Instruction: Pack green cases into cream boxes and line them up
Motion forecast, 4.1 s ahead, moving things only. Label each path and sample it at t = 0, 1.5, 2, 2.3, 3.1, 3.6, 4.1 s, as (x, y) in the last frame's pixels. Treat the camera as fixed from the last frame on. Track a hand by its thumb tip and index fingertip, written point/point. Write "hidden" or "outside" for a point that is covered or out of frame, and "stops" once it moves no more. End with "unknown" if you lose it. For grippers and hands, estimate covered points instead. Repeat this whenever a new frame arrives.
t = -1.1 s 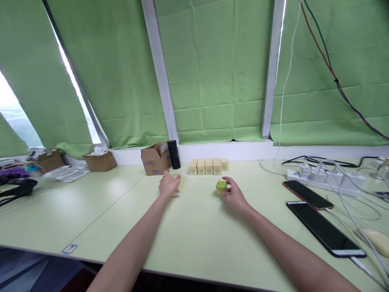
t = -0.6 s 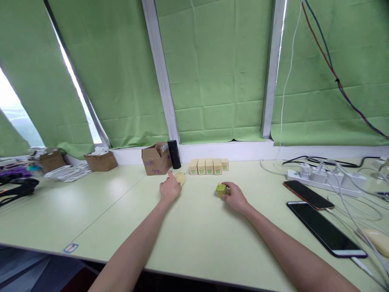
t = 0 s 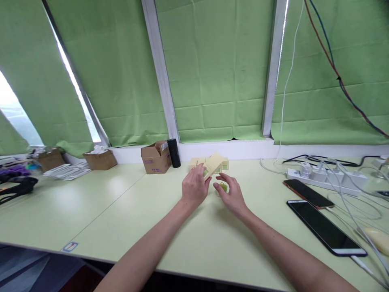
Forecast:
cream box with green label: (211, 165) (203, 185) (209, 179) (211, 181) (211, 184) (213, 184) (216, 183)
left hand: (209, 178)/(207, 166) (210, 190)/(202, 176) (204, 179)/(199, 173) (206, 180)/(201, 176) (211, 186)/(208, 177) (213, 187)/(209, 180) (214, 192)/(213, 174)
right hand: (215, 183)/(218, 174) (226, 186)/(224, 171) (225, 186)/(218, 175) (222, 188)/(215, 178) (219, 188)/(216, 176) (218, 186)/(217, 178) (222, 183)/(219, 175)

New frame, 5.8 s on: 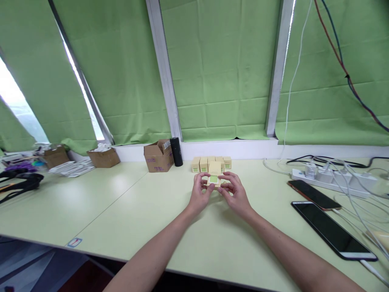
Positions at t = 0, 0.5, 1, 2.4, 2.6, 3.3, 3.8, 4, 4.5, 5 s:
small green case: hidden hidden hidden (224, 189) (224, 189) (230, 172) (221, 180) (221, 183) (218, 190) (217, 193)
cream box with green label: (214, 178) (214, 178) (213, 177) (209, 189) (209, 189) (215, 195) (218, 197) stops
left hand: (214, 183)/(210, 177) (214, 182)/(209, 177) (213, 182)/(210, 175) (206, 183)/(200, 176) (205, 178)/(206, 177) (212, 184)/(212, 178) (213, 185)/(213, 179) (212, 186)/(213, 179) stops
right hand: (218, 187)/(219, 179) (219, 186)/(218, 180) (219, 185)/(217, 177) (228, 191)/(225, 183) (227, 192)/(225, 183) (230, 177)/(235, 168) (223, 186)/(223, 175) (224, 189)/(223, 177) (223, 193)/(220, 188) (222, 190)/(219, 193)

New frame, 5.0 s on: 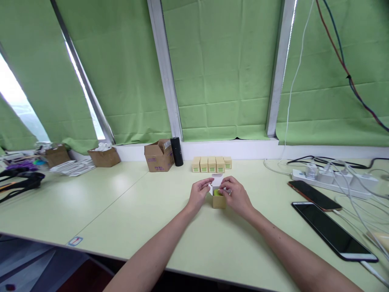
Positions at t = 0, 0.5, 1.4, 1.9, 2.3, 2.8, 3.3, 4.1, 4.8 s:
left hand: (211, 188)/(214, 179) (212, 184)/(214, 180) (219, 189)/(214, 180) (219, 190)/(214, 180) (218, 190)/(212, 180) (217, 191)/(214, 187) (214, 190)/(214, 186) (215, 193)/(216, 193) (213, 195)/(214, 197)
right hand: (222, 190)/(220, 193) (228, 183)/(223, 184) (231, 183)/(229, 177) (224, 186)/(225, 179) (221, 189)/(223, 181) (223, 188)/(223, 181) (225, 188)/(223, 187) (226, 195)/(224, 195) (227, 197)/(227, 200)

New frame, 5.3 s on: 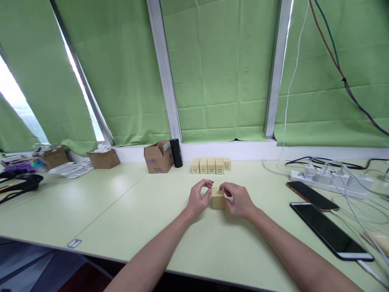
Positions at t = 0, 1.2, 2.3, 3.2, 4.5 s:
cream box with green label: (218, 199) (222, 191) (229, 165) stops
right hand: (227, 198)/(222, 192) (226, 198)/(224, 183) (230, 179)/(230, 171) (306, 218)/(316, 203) (339, 244)/(332, 225)

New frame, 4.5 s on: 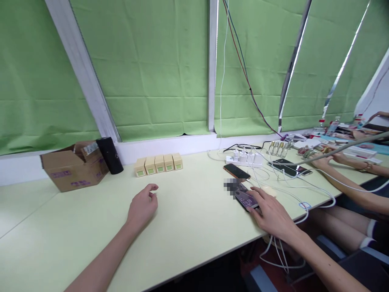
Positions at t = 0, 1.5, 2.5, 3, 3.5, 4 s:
right hand: (251, 205)/(247, 193) (247, 198)/(240, 193) (257, 189)/(251, 197) (260, 185)/(249, 185) stops

